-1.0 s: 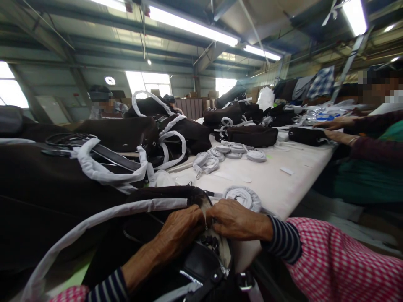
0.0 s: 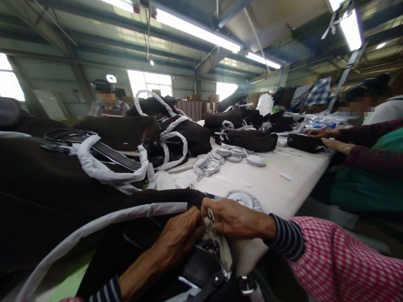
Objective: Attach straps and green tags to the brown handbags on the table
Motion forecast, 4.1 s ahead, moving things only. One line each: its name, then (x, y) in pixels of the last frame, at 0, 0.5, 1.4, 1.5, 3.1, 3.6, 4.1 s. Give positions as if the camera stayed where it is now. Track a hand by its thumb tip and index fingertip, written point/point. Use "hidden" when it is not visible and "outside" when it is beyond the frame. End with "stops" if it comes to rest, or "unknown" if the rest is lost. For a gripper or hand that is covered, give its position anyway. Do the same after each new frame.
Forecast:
brown handbag with white-wrapped handles: (157, 253) (159, 249) (155, 259) (155, 258) (161, 253) (162, 235) (163, 232)
coiled white-wrapped strap: (244, 202) (240, 218) (242, 207) (242, 207) (242, 204) hidden hidden
left hand: (203, 225)/(201, 231) (204, 213)/(198, 221) (206, 226)/(200, 215) (206, 225)/(201, 217) (205, 225)/(205, 229) (206, 228)/(207, 223) (202, 238)/(205, 224)
right hand: (220, 229)/(205, 219) (215, 217)/(212, 214) (206, 229)/(203, 231) (205, 229)/(203, 231) (202, 217)/(213, 226) unknown

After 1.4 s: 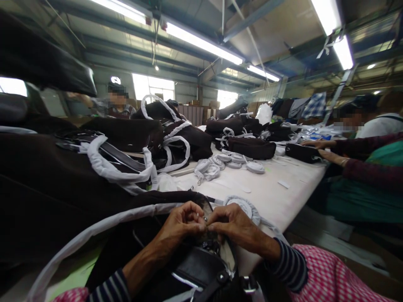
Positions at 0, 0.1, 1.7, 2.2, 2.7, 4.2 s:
brown handbag with white-wrapped handles: (161, 256) (161, 255) (166, 251) (165, 235) (166, 231) (173, 260)
coiled white-wrapped strap: (242, 211) (242, 210) (242, 208) hidden hidden (243, 222)
left hand: (208, 227)/(202, 217) (208, 226)/(203, 218) (207, 226)/(207, 230) (207, 229)/(208, 225) (204, 239)/(206, 225) (215, 191)/(206, 203)
right hand: (208, 230)/(205, 232) (208, 230)/(205, 232) (205, 218)/(214, 228) unknown

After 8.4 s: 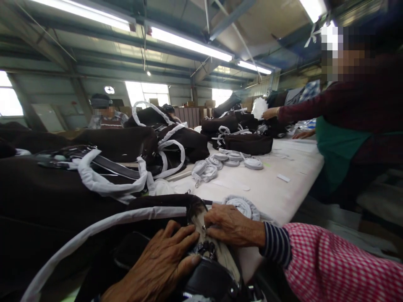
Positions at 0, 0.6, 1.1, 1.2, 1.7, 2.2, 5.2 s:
brown handbag with white-wrapped handles: (157, 256) (159, 261) (155, 264) (156, 264) (157, 258) (154, 260) hidden
left hand: (194, 259)/(202, 234) (196, 259)/(203, 234) (195, 261)/(204, 237) (195, 260)/(205, 236) (200, 261)/(210, 246) (179, 265)/(194, 248) unknown
right hand: (210, 229)/(210, 229) (213, 223)/(210, 225) (214, 231)/(217, 234) (215, 230)/(217, 234) (202, 201)/(202, 203) (232, 208)/(224, 188) (147, 218)/(154, 218)

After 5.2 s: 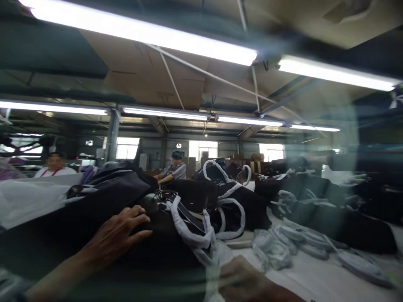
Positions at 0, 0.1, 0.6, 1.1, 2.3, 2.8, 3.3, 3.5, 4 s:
brown handbag with white-wrapped handles: (192, 197) (192, 197) (191, 199) (192, 200) (209, 205) (225, 273) outside outside outside
right hand: (223, 292)/(228, 296) (215, 281)/(216, 286) (188, 250)/(182, 239) (193, 213)/(193, 218) (232, 154)/(236, 161) (297, 272)/(301, 277) outside outside (285, 296)/(269, 263)

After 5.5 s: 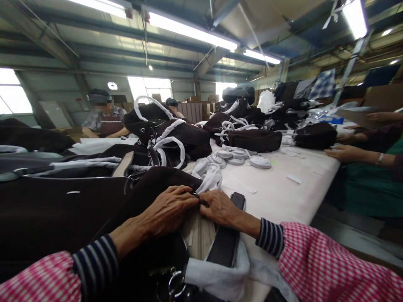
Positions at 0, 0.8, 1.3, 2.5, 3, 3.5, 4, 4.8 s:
brown handbag with white-wrapped handles: (157, 231) (156, 232) (162, 222) hidden (173, 211) (169, 216) (165, 222) (161, 234)
small green tag: hidden hidden hidden outside outside (177, 190) (205, 202) hidden
left hand: (183, 214)/(201, 205) (184, 215)/(200, 206) (197, 232)/(204, 224) unknown
right hand: (202, 206)/(202, 208) (207, 223)/(206, 227) (206, 225)/(205, 229) outside outside (179, 197)/(183, 194) (207, 201)/(212, 206) (199, 206)/(200, 209)

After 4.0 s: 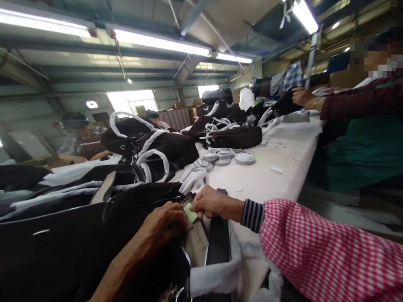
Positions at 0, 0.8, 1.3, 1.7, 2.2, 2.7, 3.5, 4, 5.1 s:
brown handbag with white-wrapped handles: (148, 243) (147, 257) (147, 254) (146, 253) (149, 251) (149, 242) (153, 222) (155, 218) (155, 235)
coiled white-wrapped strap: hidden hidden hidden hidden (212, 163) (212, 163) (212, 163) (203, 161) (234, 199)
left hand: (179, 227)/(185, 234) (176, 221)/(183, 217) (177, 226)/(183, 224) (183, 228)/(186, 232) (177, 227)/(185, 225) (179, 223)/(185, 227) (187, 218)/(188, 224) (187, 220)/(189, 226) (184, 214)/(187, 221)
right hand: (192, 210)/(197, 214) (187, 217)/(187, 220) (185, 221)/(185, 224) (194, 239)/(188, 234) (199, 236)/(193, 231) (196, 238)/(197, 235) (194, 220)/(189, 221) (202, 163)/(195, 161) (251, 212)/(240, 206)

